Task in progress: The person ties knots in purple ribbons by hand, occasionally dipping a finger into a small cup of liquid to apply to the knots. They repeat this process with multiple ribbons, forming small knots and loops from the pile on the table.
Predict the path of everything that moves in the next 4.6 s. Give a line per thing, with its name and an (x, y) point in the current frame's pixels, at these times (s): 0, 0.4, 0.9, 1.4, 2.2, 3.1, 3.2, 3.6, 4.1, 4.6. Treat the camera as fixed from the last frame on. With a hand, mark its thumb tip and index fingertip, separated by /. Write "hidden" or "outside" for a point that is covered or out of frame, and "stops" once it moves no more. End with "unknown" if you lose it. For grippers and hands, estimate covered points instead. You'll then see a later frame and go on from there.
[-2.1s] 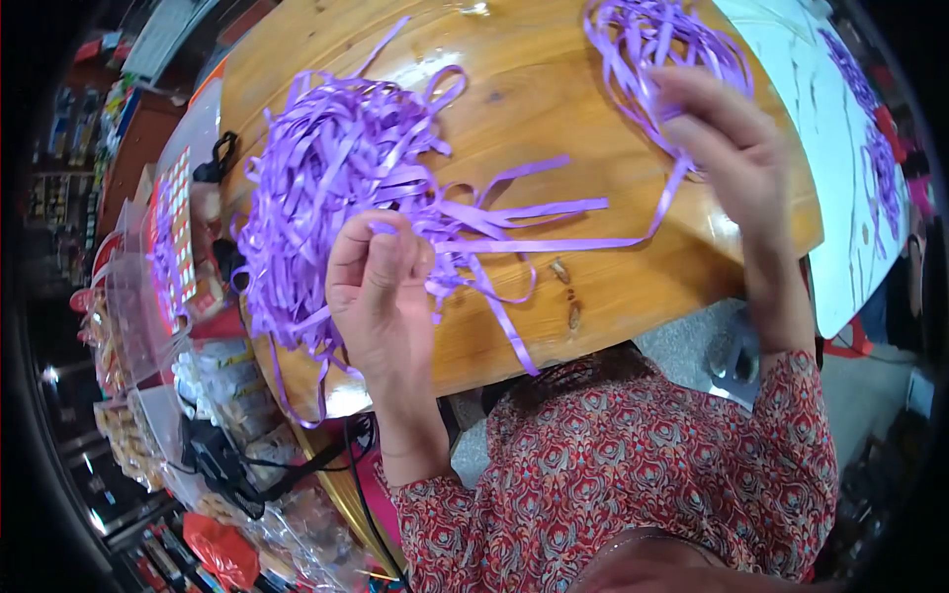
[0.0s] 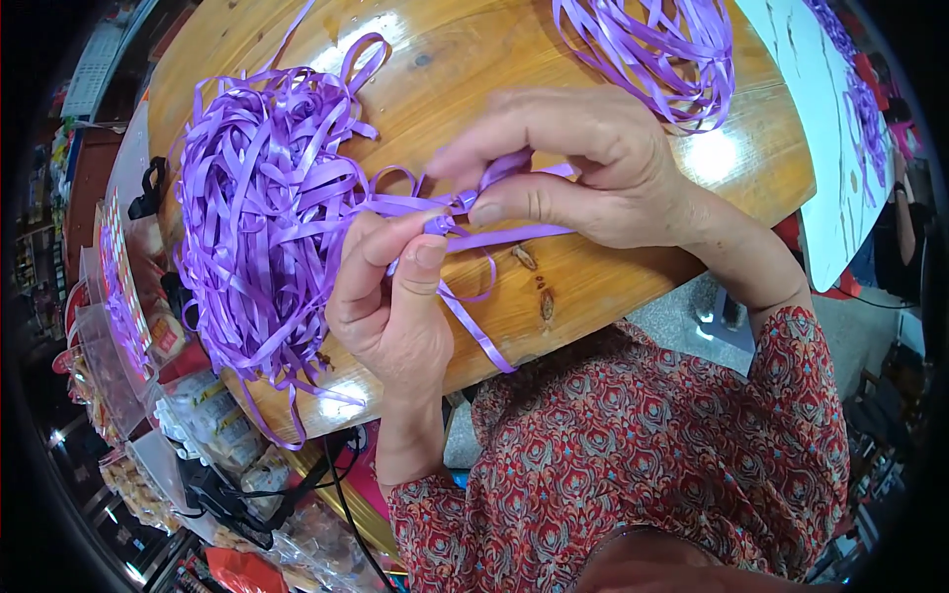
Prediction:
purple satin ribbon: (477, 199) (451, 224) (458, 229) (468, 239) (468, 238) (487, 260) (486, 259) (478, 244) stops
left hand: (437, 236)/(424, 216) (438, 238)/(425, 218) (454, 241)/(435, 221) (466, 250)/(448, 229) (462, 249)/(445, 228) (491, 274)/(465, 254) (491, 269)/(466, 249) (477, 263)/(461, 231) stops
right hand: (488, 215)/(459, 184) (486, 230)/(468, 204) (494, 239)/(475, 214) (494, 248)/(477, 221) (504, 240)/(480, 217) (527, 245)/(503, 237) (526, 255)/(500, 241) (506, 247)/(487, 222) (514, 239)/(493, 217) (506, 237)/(491, 218)

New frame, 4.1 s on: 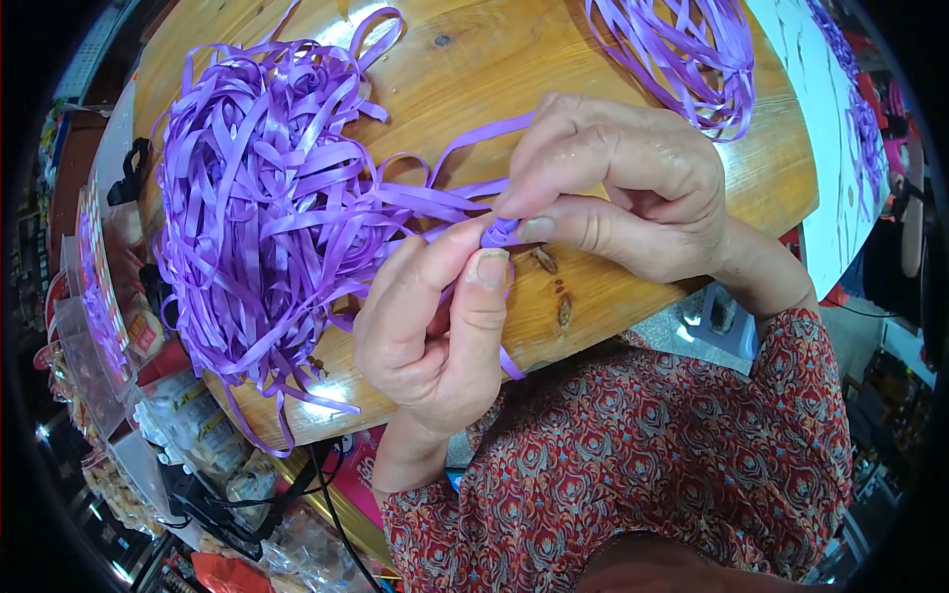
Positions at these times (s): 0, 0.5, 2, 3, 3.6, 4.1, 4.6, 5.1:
purple satin ribbon: (501, 233) (498, 232) (490, 222) (510, 244) (538, 259) (516, 246) (534, 248) (546, 271)
left hand: (494, 256)/(476, 218) (489, 256)/(478, 223) (479, 241)/(462, 212) (502, 265)/(495, 232) (513, 277)/(513, 242) (510, 255)/(486, 224) (529, 259)/(507, 229) (547, 285)/(520, 259)
right hand: (538, 232)/(521, 208) (530, 230)/(516, 208) (532, 231)/(514, 207) (546, 253)/(530, 224) (547, 283)/(554, 247) (543, 266)/(535, 230) (556, 257)/(552, 229) (559, 281)/(566, 249)

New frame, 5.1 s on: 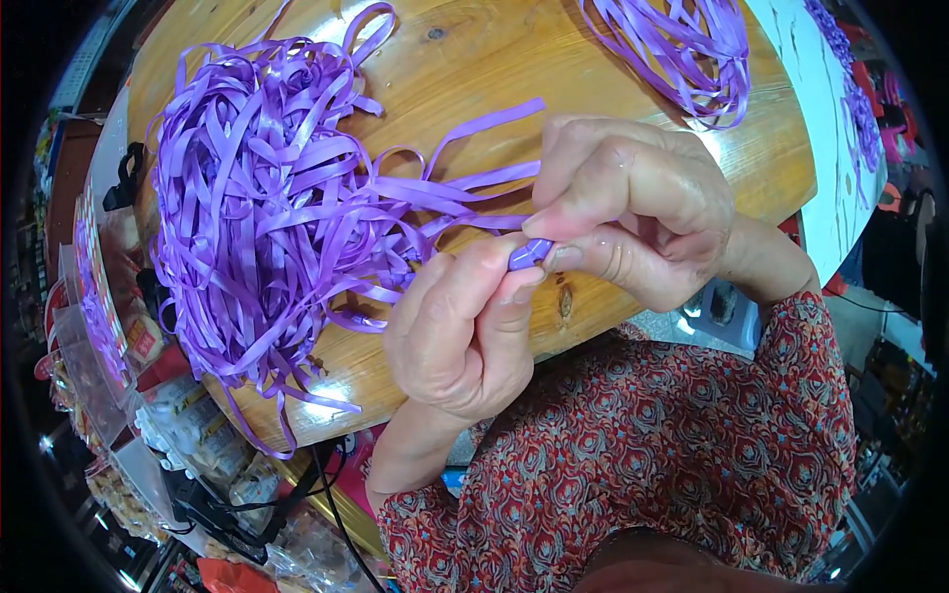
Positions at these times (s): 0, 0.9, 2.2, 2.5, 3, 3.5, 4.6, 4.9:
purple satin ribbon: (529, 254) (550, 259) (510, 207) (519, 211) (521, 221) (538, 240) (496, 193) (487, 206)
left hand: (532, 270)/(503, 243) (551, 266)/(527, 234) (498, 222)/(500, 201) (515, 229)/(505, 202) (520, 230)/(506, 205) (539, 249)/(522, 223) (454, 224)/(459, 203) (455, 222)/(468, 212)
right hand: (543, 263)/(547, 228) (579, 266)/(584, 245) (545, 213)/(518, 178) (548, 219)/(525, 176) (557, 226)/(531, 186) (565, 259)/(557, 212) (527, 249)/(503, 167) (527, 221)/(497, 171)

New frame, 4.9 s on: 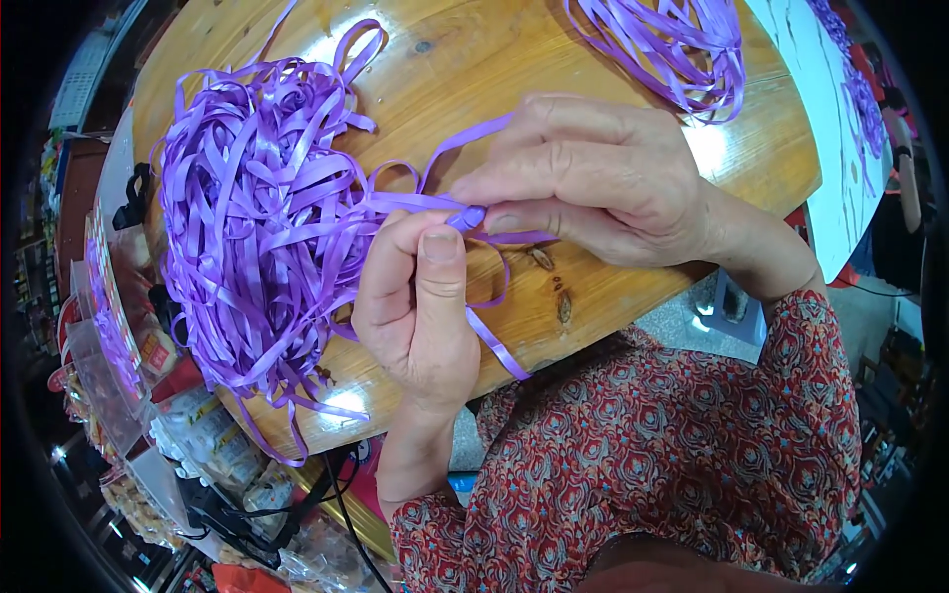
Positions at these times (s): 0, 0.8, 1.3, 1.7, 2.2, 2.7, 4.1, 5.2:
purple satin ribbon: (469, 219) (477, 218) (470, 242) (478, 268) (512, 322) (507, 264) (765, 23) hidden
left hand: (438, 236)/(452, 225) (478, 236)/(465, 224) (449, 255)/(454, 234) (493, 280)/(467, 254) (542, 332)/(504, 299) (526, 362)/(523, 330) (407, 214)/(402, 190) (188, 330)/(213, 251)
right hand: (510, 232)/(472, 185) (507, 227)/(488, 186) (503, 262)/(469, 215) (520, 274)/(489, 226) (547, 336)/(531, 291) (550, 368)/(549, 368) unknown

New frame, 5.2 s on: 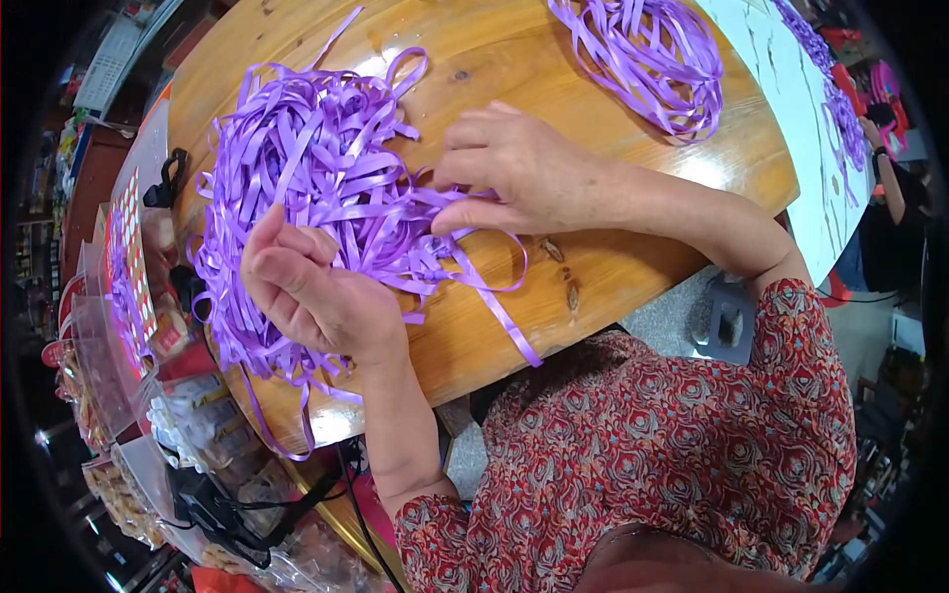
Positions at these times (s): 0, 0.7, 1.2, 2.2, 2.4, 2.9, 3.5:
purple satin ribbon: (452, 205) (546, 113) (569, 103) (555, 75) (532, 120) (533, 112) (539, 140)
left hand: (252, 261)/(280, 209) (338, 208)/(310, 188) (540, 188)/(547, 176) (509, 108)/(492, 68) (507, 113)/(509, 98) (496, 123)/(495, 110) (515, 133)/(508, 118)
right hand: (448, 216)/(448, 183) outside outside (543, 108)/(530, 90) (540, 117)/(525, 107) (559, 139)/(545, 88) (578, 137)/(543, 137)

